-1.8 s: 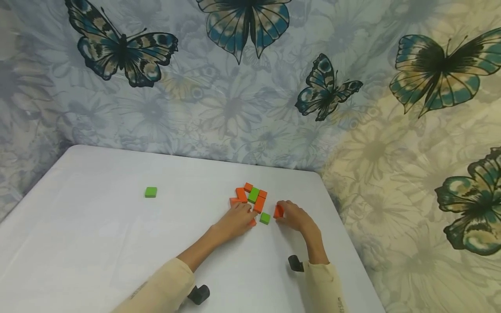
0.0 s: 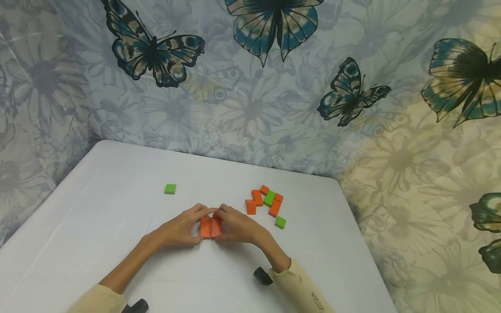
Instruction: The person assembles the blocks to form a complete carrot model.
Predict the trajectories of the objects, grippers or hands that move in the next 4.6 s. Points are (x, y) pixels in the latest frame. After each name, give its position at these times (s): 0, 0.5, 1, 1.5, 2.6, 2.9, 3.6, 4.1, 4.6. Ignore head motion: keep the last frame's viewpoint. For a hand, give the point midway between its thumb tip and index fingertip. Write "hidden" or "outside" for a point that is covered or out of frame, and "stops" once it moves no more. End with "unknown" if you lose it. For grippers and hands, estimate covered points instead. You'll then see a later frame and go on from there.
orange rectangular block: (275, 209) (275, 209) (275, 209) (275, 209) (270, 215) (255, 211) (219, 227) stops
left hand: (215, 224) (211, 221) (207, 221) (207, 223) (210, 235) (210, 235) (212, 230) stops
right hand: (221, 230) (213, 231) (209, 232) (217, 221) (275, 217) (261, 215) (220, 230) stops

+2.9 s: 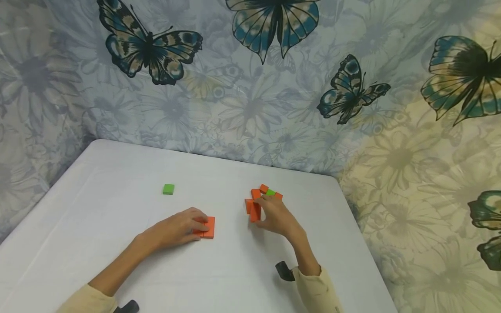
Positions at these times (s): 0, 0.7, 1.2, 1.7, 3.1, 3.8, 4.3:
orange rectangular block: (255, 211) (219, 227) stops
right hand: (261, 215) (220, 230) (218, 230) (219, 230) (237, 207) (287, 190) (287, 193)

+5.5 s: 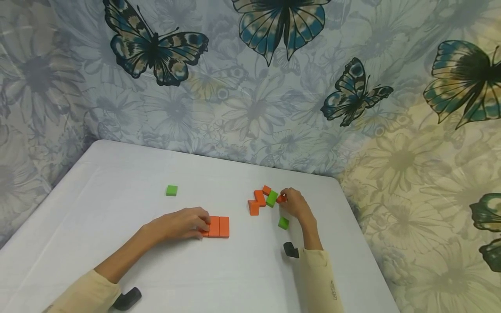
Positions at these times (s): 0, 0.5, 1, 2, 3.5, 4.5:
small orange square block: (281, 198) (282, 203) (267, 209) (210, 244) stops
right hand: (287, 200) (288, 206) (273, 213) (216, 245) (213, 244) (247, 214)

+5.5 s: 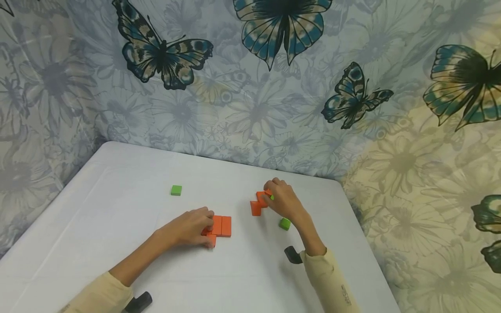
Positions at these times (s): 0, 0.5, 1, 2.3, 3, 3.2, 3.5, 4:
small orange square block: (268, 192) (269, 191) (268, 191) (268, 189) (265, 191) (260, 198) (253, 206) (240, 225)
right hand: (271, 195) (275, 193) (277, 194) (273, 190) (270, 194) (265, 200) (259, 209) (245, 228)

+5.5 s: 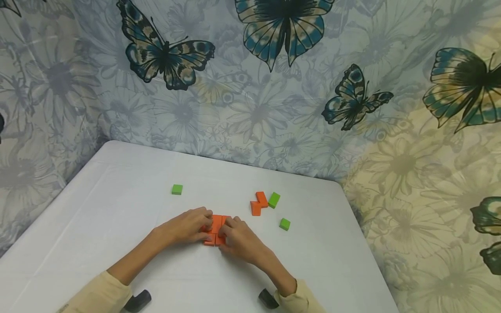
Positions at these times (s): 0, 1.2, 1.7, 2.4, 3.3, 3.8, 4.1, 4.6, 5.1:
orange rectangular block: (261, 199) (261, 199) (261, 199) (266, 207) (270, 208) (218, 251) (214, 253) (212, 250) (211, 250)
right hand: (225, 244) (221, 242) (242, 219) (278, 214) (281, 217) (232, 253) (226, 258) (223, 264) (222, 264)

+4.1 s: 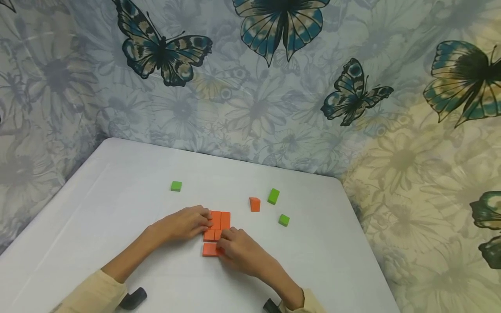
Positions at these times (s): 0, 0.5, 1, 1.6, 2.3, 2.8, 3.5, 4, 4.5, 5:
orange triangular block: (255, 204) (255, 204) (255, 204) (255, 204) (253, 206) (249, 209) (252, 216) (250, 218) (217, 255) (211, 256)
right hand: (225, 254) (221, 260) (221, 260) (220, 261) (258, 199) (258, 210) (260, 216) (255, 221) (224, 258) (218, 259)

